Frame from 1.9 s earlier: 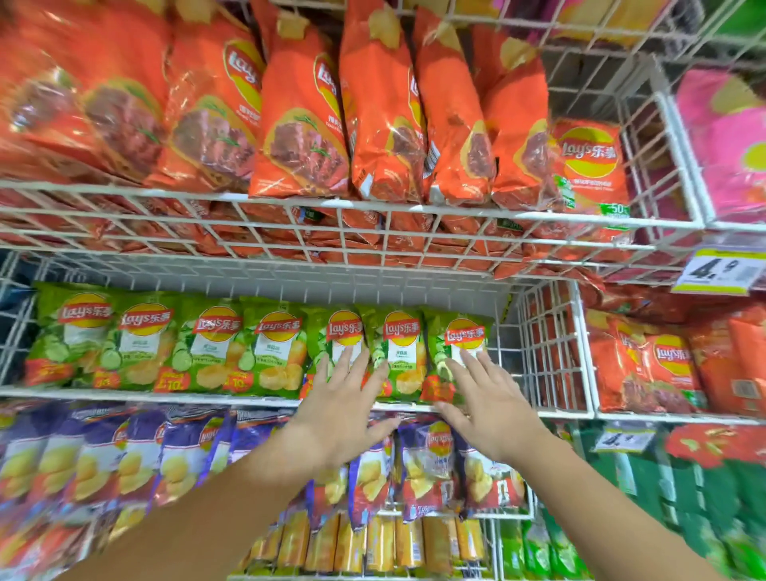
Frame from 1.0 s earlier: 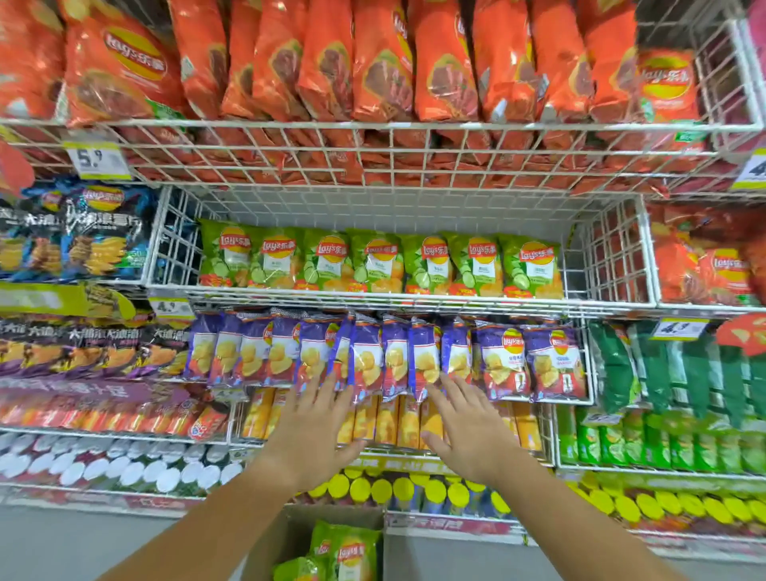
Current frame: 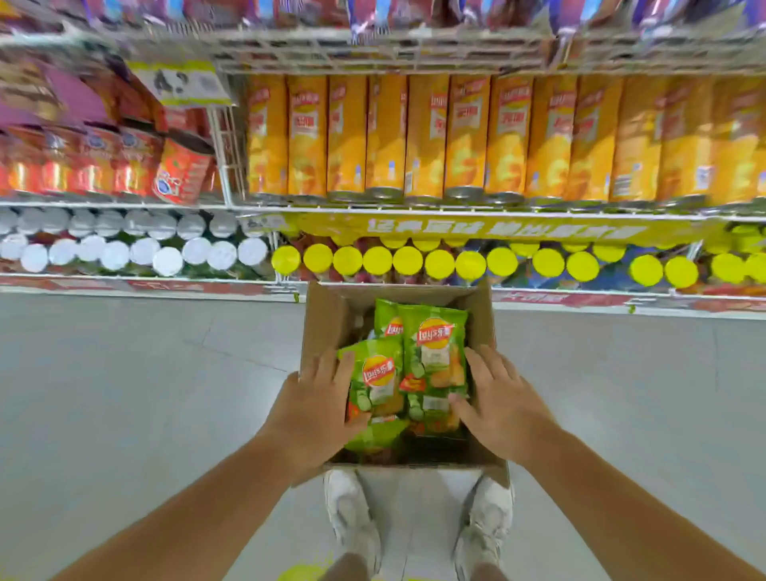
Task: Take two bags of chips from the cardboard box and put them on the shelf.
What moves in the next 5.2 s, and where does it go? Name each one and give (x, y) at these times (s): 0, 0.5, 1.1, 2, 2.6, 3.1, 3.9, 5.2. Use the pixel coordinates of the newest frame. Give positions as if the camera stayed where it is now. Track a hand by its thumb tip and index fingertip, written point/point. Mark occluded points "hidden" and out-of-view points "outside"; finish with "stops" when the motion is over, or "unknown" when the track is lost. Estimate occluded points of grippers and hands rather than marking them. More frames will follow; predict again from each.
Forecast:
green Lay's chip bag: (375, 379) (375, 379) (380, 375) (344, 361) hidden hidden hidden hidden
green Lay's chip bag: (433, 349) (433, 349) (435, 353) (454, 337) (543, 144) hidden hidden hidden
left hand: (372, 409)/(350, 353) (378, 408)/(353, 372) (385, 396)/(365, 374) (345, 377)/(324, 353) (39, 289)/(54, 239) unknown
right hand: (447, 388)/(466, 341) (437, 389)/(458, 355) (437, 355)/(445, 354) (458, 351)/(464, 341) (575, 154)/(572, 165) unknown

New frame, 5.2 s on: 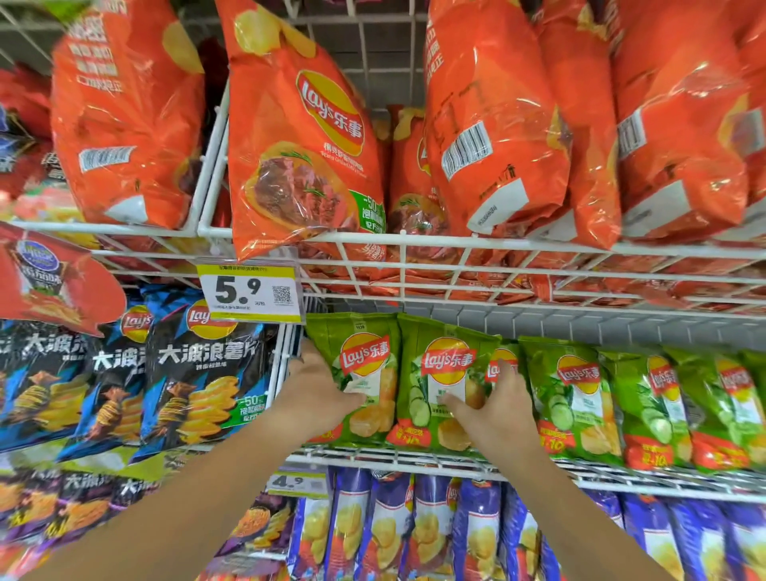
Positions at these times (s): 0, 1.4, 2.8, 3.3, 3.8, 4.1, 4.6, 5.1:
green Lay's chip bag: (357, 377) (352, 377) (365, 397) stops
green Lay's chip bag: (444, 386) (440, 390) (503, 426) stops
left hand: (364, 395)/(306, 338) (380, 411)/(384, 362) outside outside outside outside outside outside
right hand: (439, 396)/(489, 368) (417, 410)/(426, 361) outside outside outside outside outside outside

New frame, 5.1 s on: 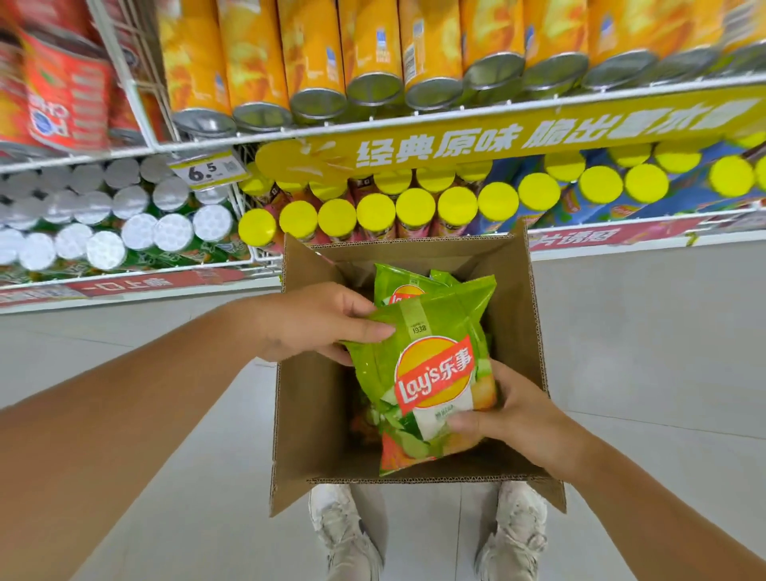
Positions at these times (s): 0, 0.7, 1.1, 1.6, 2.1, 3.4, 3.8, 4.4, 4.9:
green Lay's chip bag: (429, 373) (569, 346) (587, 351) (592, 351) (655, 322) hidden hidden hidden hidden
green Lay's chip bag: (458, 373) (458, 373) (463, 382) (457, 364) (437, 320) hidden hidden hidden hidden
left hand: (395, 334)/(394, 343) (440, 409)/(418, 377) (462, 383)/(432, 368) (447, 357)/(437, 342) (428, 297)/(410, 278) unknown
right hand: (445, 426)/(448, 369) (573, 374)/(564, 353) (586, 369)/(579, 351) (590, 366)/(583, 352) (647, 347)/(618, 330) unknown

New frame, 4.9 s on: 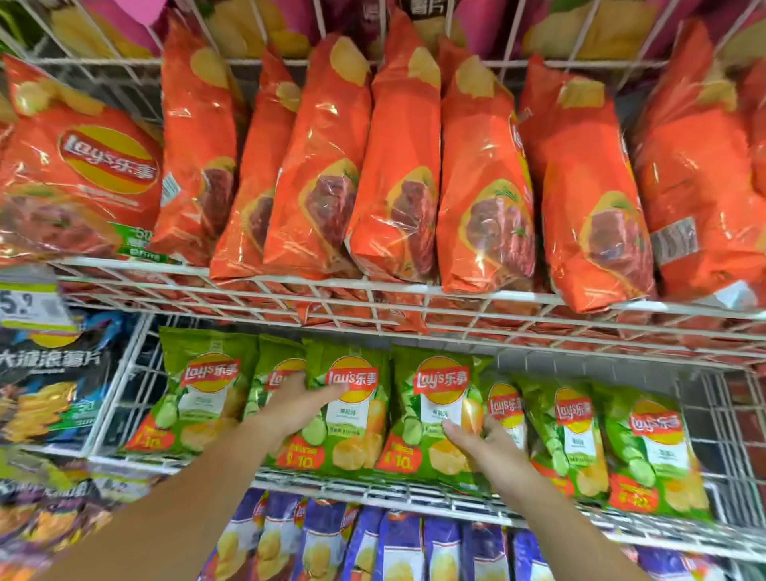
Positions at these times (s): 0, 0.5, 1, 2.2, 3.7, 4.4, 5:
green Lay's chip bag: (436, 416) (433, 420) (430, 420) (429, 418) (420, 436) stops
green Lay's chip bag: (343, 407) (348, 411) (350, 409) (343, 408) (330, 423) stops
left hand: (354, 375)/(313, 365) (357, 382)/(318, 374) (359, 465)/(375, 377) (346, 479)/(338, 403) outside outside outside
right hand: (440, 416)/(453, 420) (432, 431)/(450, 438) (391, 458)/(400, 384) (394, 472)/(410, 405) outside outside outside

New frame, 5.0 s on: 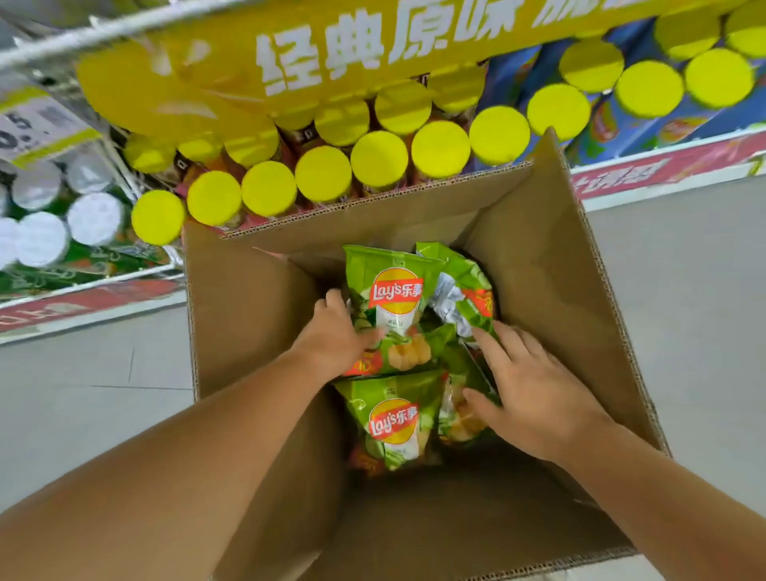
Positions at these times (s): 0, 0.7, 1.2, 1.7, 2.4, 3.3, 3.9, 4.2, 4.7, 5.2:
green Lay's chip bag: (390, 309) (410, 315) (467, 337) (532, 338) (544, 341) hidden hidden hidden hidden hidden
green Lay's chip bag: (393, 422) (393, 422) (393, 422) (406, 425) (412, 403) hidden hidden hidden hidden hidden
left hand: (385, 330)/(340, 295) (394, 342)/(395, 320) (430, 386)/(408, 327) (398, 449)/(356, 402) (420, 430)/(402, 404) unknown
right hand: (461, 382)/(473, 318) (455, 326)/(476, 297) (476, 335)/(474, 311) (550, 335)/(533, 308) (566, 342)/(548, 314) unknown

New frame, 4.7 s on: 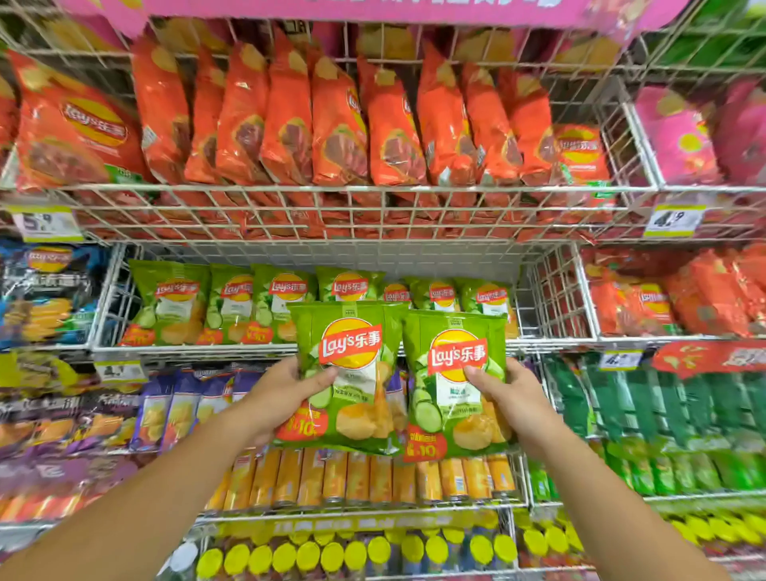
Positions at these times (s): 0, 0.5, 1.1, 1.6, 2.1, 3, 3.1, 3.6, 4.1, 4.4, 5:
green Lay's chip bag: (456, 383) (482, 324) (478, 300) (454, 311) (457, 312) (461, 308) (460, 308) (458, 309) (465, 300) stops
green Lay's chip bag: (347, 375) (394, 312) (400, 292) (399, 303) (396, 308) (398, 305) (396, 305) (395, 307) (403, 297) stops
left hand: (345, 367)/(338, 365) (392, 302)/(388, 305) (410, 273)/(387, 283) (412, 281)/(374, 283) (409, 294)/(373, 287) (431, 318)/(422, 272) (429, 317)/(417, 271) (427, 319)/(417, 273) (445, 317)/(425, 279) (437, 341)/(416, 295) (331, 439)/(315, 387)
right hand: (464, 369)/(467, 361) (495, 308)/(495, 306) (492, 272)/(489, 280) (475, 288)/(480, 292) (470, 284)/(477, 292) (452, 317)/(455, 280) (450, 316)/(454, 280) (452, 315)/(455, 280) (458, 313)/(455, 285) (441, 325)/(442, 294) (378, 395)/(387, 362)

